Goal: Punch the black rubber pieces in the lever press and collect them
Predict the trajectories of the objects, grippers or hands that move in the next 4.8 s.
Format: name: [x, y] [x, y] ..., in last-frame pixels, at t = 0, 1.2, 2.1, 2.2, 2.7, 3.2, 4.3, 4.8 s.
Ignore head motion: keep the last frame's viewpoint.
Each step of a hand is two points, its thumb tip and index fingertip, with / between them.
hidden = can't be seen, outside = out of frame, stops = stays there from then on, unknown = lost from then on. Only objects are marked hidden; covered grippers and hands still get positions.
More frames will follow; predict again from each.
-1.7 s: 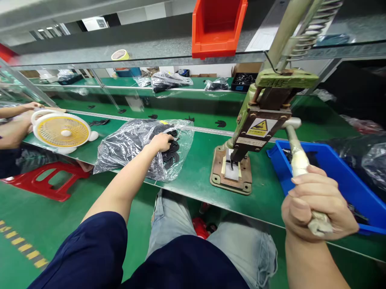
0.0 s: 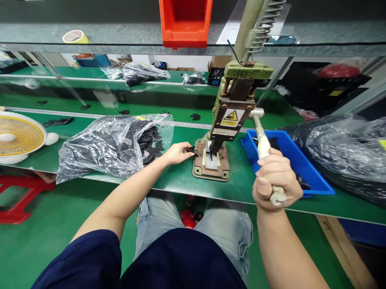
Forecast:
press lever with taped handle: [264, 148] [265, 149] [342, 93] stops
black rubber piece with clip: [211, 154] [211, 154] [209, 163] [211, 170] [210, 173] [208, 169] [241, 140] [270, 112]
curved black rubber piece: [190, 150] [204, 149] [200, 160] [202, 165] [201, 169] [205, 169] [240, 140] [269, 113]
left hand: [194, 154]/[192, 153] [209, 151]/[200, 153] [206, 161]/[195, 165] [209, 167]/[197, 170] [209, 171]/[196, 173] [209, 174]/[197, 182] [190, 150]/[186, 153] [193, 152]/[188, 155]
right hand: [258, 177]/[261, 184] [261, 176]/[263, 183] [218, 171]/[221, 163] [209, 175]/[210, 169] [209, 178]/[209, 173] [210, 181]/[209, 176] [245, 139]/[246, 138] [270, 102]/[271, 107]

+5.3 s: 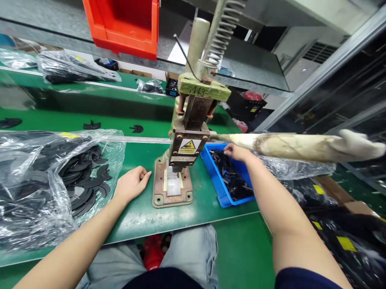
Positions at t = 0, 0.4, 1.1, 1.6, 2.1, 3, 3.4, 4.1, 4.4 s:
press lever with taped handle: [293, 147] [293, 147] [293, 147] [293, 147] [293, 147] [241, 174] [227, 181] [218, 173] [217, 173]
thin black clip: hidden hidden [235, 181] [186, 225] [180, 225] [170, 173] stops
left hand: [150, 173]/[144, 177] [150, 174]/[144, 177] [143, 173]/[139, 175] [181, 242]/[183, 227] [178, 237]/[180, 228] [165, 176]/[170, 174] [167, 175]/[171, 174] [98, 177]/[113, 166] [105, 175]/[115, 167]
right hand: [223, 155]/[225, 152] [222, 181]/[223, 177] [234, 183]/[233, 178] [195, 229]/[188, 220] [191, 227]/[184, 219] unknown

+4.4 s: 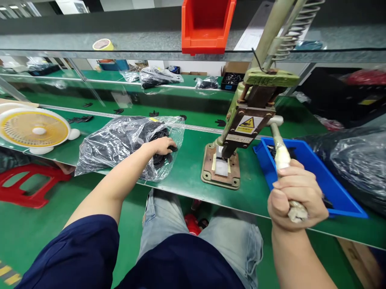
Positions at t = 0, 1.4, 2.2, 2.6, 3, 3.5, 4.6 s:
curved black rubber piece: [172, 149] [219, 159] [221, 162] stops
curved black rubber piece: hidden hidden [165, 146] [170, 146] [200, 156] [213, 153] [215, 154]
left hand: [171, 151]/[177, 148] [224, 159]/[220, 158] [166, 152]/[166, 144] [168, 149]/[170, 143] [200, 159]/[198, 159] [217, 155]/[210, 157] [219, 157]/[213, 157]

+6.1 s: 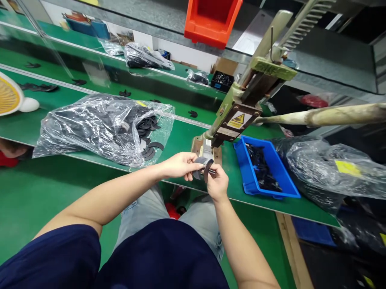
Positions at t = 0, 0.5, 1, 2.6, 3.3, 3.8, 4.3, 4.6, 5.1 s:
thin black clip: [211, 171] [214, 176] [213, 176] [239, 137] hidden hidden hidden hidden hidden
curved black rubber piece: [207, 169] [210, 174] [208, 172] [239, 137] hidden hidden hidden hidden hidden
curved black rubber piece: [200, 165] [203, 170] [201, 170] [240, 136] hidden hidden hidden hidden hidden
thin black clip: hidden hidden hidden hidden hidden hidden hidden [258, 166] [218, 176]
left hand: [208, 165]/[197, 167] [214, 172]/[202, 172] [208, 166]/[199, 166] [193, 150]/[188, 153] [193, 149]/[188, 153] [193, 150]/[189, 153] [180, 156]/[178, 158] [184, 153]/[184, 151] [184, 170]/[177, 176]
right hand: [203, 170]/[204, 167] [207, 175]/[207, 173] [208, 177]/[209, 171] [240, 130]/[243, 130] unknown

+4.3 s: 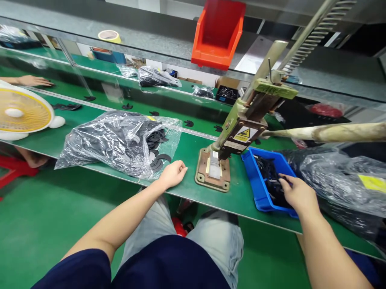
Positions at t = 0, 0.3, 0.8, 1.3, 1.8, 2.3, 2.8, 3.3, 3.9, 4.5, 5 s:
thin black clip: hidden [268, 180] [228, 192] [227, 198] [228, 197] [241, 205] [239, 212] [239, 215] [240, 216] [239, 215] [230, 208]
left hand: [187, 169]/[184, 171] [190, 166]/[190, 164] [191, 184]/[183, 189] [190, 186]/[182, 192] [190, 184]/[179, 189] [189, 185]/[180, 190] [186, 189]/[180, 193] [186, 190]/[180, 193] [187, 189]/[181, 193] stops

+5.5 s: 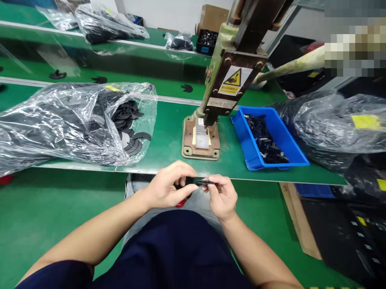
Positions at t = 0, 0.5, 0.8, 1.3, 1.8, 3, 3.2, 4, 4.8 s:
press lever with taped handle: [308, 63] [308, 63] outside [274, 122] [270, 121] [274, 121] [275, 120] [270, 120] [271, 122]
thin black clip: [201, 181] [196, 132] [201, 130] stops
curved black rubber piece: hidden hidden hidden hidden [144, 133] [204, 134] stops
left hand: [194, 188]/[196, 179] [191, 135]/[193, 134] [198, 132]/[201, 132] [193, 132]/[197, 130] [143, 138]/[147, 132] [205, 127]/[197, 128] [205, 128]/[199, 127] [164, 134]/[164, 133] [154, 141]/[144, 141]
right hand: [209, 185]/[208, 180] [363, 122]/[316, 115] unknown

